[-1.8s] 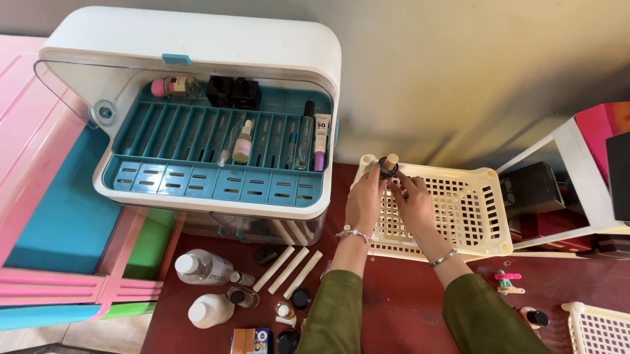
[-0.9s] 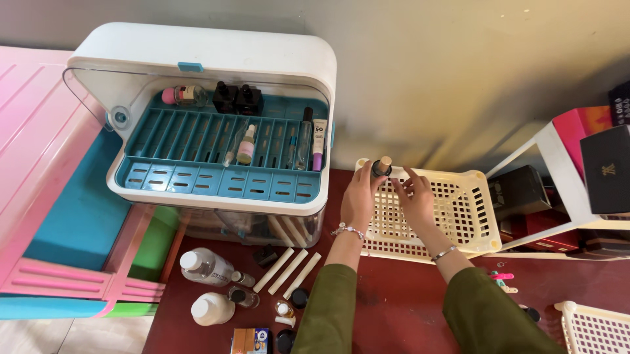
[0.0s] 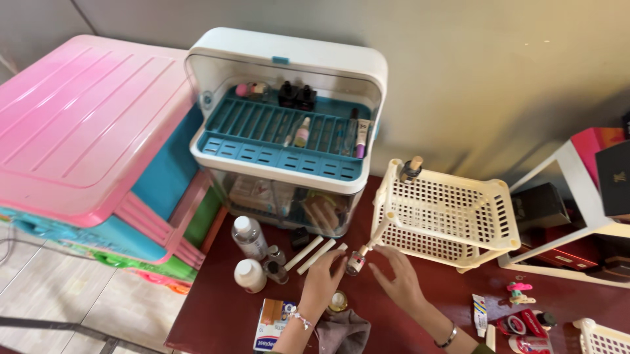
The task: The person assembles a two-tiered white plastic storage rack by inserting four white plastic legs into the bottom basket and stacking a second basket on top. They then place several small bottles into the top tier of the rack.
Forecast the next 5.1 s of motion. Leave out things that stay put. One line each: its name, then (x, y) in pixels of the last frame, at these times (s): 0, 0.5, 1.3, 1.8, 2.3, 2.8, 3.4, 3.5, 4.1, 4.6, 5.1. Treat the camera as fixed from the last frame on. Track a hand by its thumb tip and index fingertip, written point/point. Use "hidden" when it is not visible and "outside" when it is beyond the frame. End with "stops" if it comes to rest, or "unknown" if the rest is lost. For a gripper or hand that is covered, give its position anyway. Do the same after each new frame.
round black bottle: (324, 272) (321, 275) (356, 246) (426, 215) (438, 205) (439, 196) (446, 195) (445, 195) (448, 196) (456, 200) (477, 194)
left hand: (345, 260)/(343, 252) (321, 281)/(316, 268) (360, 247)/(353, 235) (428, 229)/(417, 207) (432, 213)/(431, 193) (429, 211)/(428, 200) (426, 216)/(431, 190) (425, 216)/(434, 188) (421, 217)/(436, 196) (425, 217)/(437, 196) (427, 213)/(435, 198)
right hand: (372, 267)/(377, 247) (330, 283)/(325, 265) (364, 270)/(361, 236) (421, 233)/(440, 215) (436, 220)/(446, 200) (434, 216)/(462, 188) (441, 213)/(465, 194) (442, 214)/(464, 195) (450, 219)/(465, 197) (440, 206)/(472, 200) (464, 203)/(487, 191)

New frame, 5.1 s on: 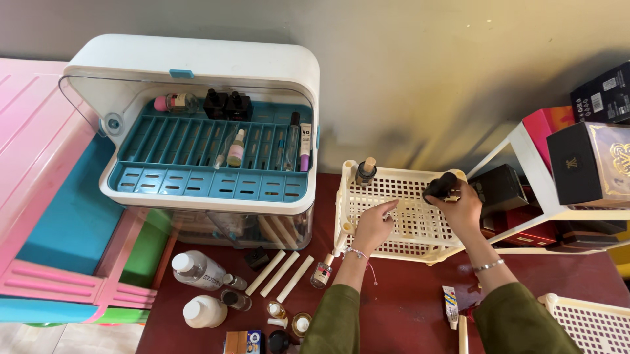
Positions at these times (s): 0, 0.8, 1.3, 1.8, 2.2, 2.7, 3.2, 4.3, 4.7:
clear bottle with beige cap: (322, 272) (322, 272) (322, 272) (320, 275) (320, 272) (308, 283) hidden (381, 232) (403, 201)
left hand: (390, 217)/(398, 199) (391, 215)/(396, 201) (333, 225)/(332, 207) (290, 283)/(291, 273) (284, 296)/(287, 285) (293, 274)/(293, 271) (261, 291)/(262, 281) (376, 240)/(375, 223) (364, 212)/(365, 207)
right hand: (429, 198)/(451, 182) (424, 188)/(457, 178) (404, 211)/(436, 189) (320, 278)/(331, 272) (318, 267)/(322, 272) (300, 285)/(302, 275) (275, 300)/(279, 292) (386, 254)/(390, 229) (398, 215)/(413, 195)

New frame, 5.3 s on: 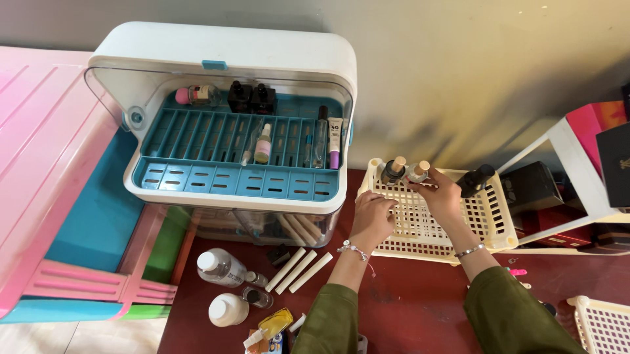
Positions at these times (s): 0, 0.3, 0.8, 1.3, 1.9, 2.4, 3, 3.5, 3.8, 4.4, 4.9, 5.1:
round black bottle: (301, 342) (301, 342) (301, 342) (301, 342) (301, 342) (301, 342) (299, 346) (290, 330) (317, 321) (364, 305) (433, 248) (438, 227)
left hand: (391, 218)/(395, 204) (392, 217)/(395, 205) (392, 216)/(395, 204) (389, 220)/(385, 203) (262, 311)/(263, 292) (258, 348)/(248, 321) outside/(287, 333) (295, 348)/(284, 320) (316, 330)/(317, 310) (375, 332)/(358, 290) (432, 276)/(423, 240) (439, 249)/(430, 222)
right hand: (414, 186)/(424, 165) (411, 185)/(423, 165) (414, 195)/(436, 166) (414, 213)/(430, 186) (318, 287)/(311, 264) (284, 339)/(287, 311) outside/(294, 334) (298, 348)/(287, 306) outside/(308, 293) (374, 345)/(383, 272) (438, 267)/(436, 237) (441, 245)/(439, 219)

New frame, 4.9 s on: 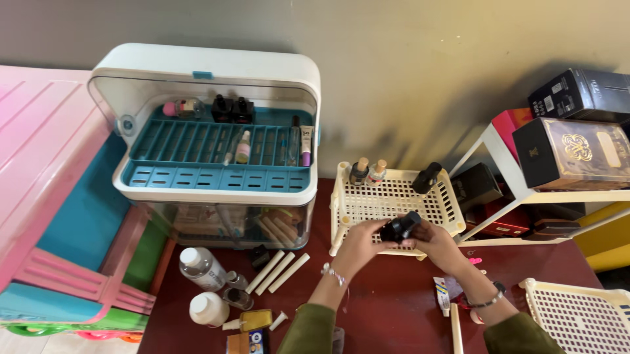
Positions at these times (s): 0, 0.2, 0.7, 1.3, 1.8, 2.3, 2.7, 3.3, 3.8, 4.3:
round black bottle: (400, 227) (404, 211) (395, 201) (401, 184) (410, 175) (415, 175) (416, 175) (419, 173) (415, 176) (415, 176)
left hand: (399, 247)/(390, 219) (404, 227)/(396, 206) (403, 215)/(391, 198) (409, 196)/(394, 189) (417, 184)/(400, 173) (421, 184)/(404, 171) (422, 185)/(404, 171) (427, 180)/(410, 164) (413, 195)/(410, 175) (382, 213)/(371, 190)
right hand: (405, 244)/(403, 220) (407, 226)/(405, 206) (436, 199)/(442, 177) (427, 188)/(433, 170) (428, 187)/(442, 167) (431, 187)/(445, 167) (431, 187)/(444, 167) (432, 185)/(451, 158) (437, 178)/(473, 153) (438, 186)/(476, 156)

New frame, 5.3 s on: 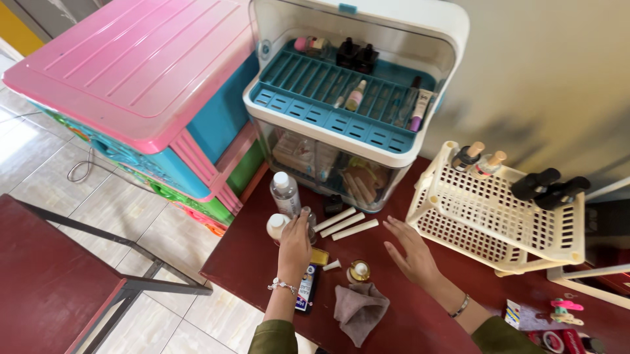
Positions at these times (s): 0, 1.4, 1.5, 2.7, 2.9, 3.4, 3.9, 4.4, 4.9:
frosted bottle with silver cap: (310, 219) (312, 214) (312, 214) (386, 225) (410, 227) (457, 233) (506, 206) (522, 178) (517, 167)
left hand: (307, 228)/(305, 211) (311, 227)/(309, 223) (312, 227)/(309, 221) (382, 241)/(373, 224) (406, 242)/(396, 225) (450, 242)/(474, 241) (506, 214)/(503, 202) (481, 200)/(484, 182) (484, 198)/(483, 172)
right hand: (387, 245)/(386, 222) (309, 217)/(306, 209) (309, 216)/(305, 205) (389, 216)/(385, 201) (415, 216)/(414, 202) (469, 233)/(462, 226) (523, 203)/(524, 188) (527, 180)/(536, 168) (523, 168)/(531, 154)

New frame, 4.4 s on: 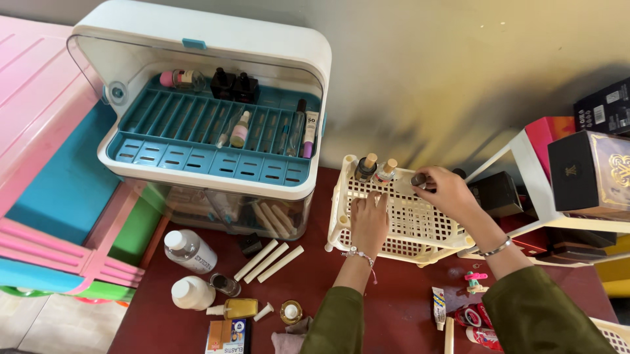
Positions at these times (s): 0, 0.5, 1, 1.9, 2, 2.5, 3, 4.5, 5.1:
frosted bottle with silver cap: (413, 182) (408, 172) (412, 171) (402, 176) stops
small smoky glass bottle: (224, 284) (224, 284) (224, 284) (224, 284) (224, 284) hidden hidden (337, 217) (361, 204)
square black bottle: (250, 245) (250, 245) (250, 245) (250, 245) (250, 245) (250, 245) (250, 245) (411, 220) (415, 210)
left hand: (384, 212)/(383, 195) (385, 211)/(379, 187) (387, 210)/(381, 188) (273, 229)/(259, 199) (249, 246)/(236, 216) (217, 287)/(217, 277) (221, 286)/(223, 280) (339, 229)/(335, 209) (367, 207)/(365, 188)
right hand: (415, 189)/(420, 175) (410, 177)/(414, 162) (412, 177)/(418, 149) (338, 213)/(342, 179) (313, 228)/(314, 193) (258, 268)/(254, 239) (248, 259)/(247, 228) (414, 228)/(428, 210) (414, 213)/(427, 193)

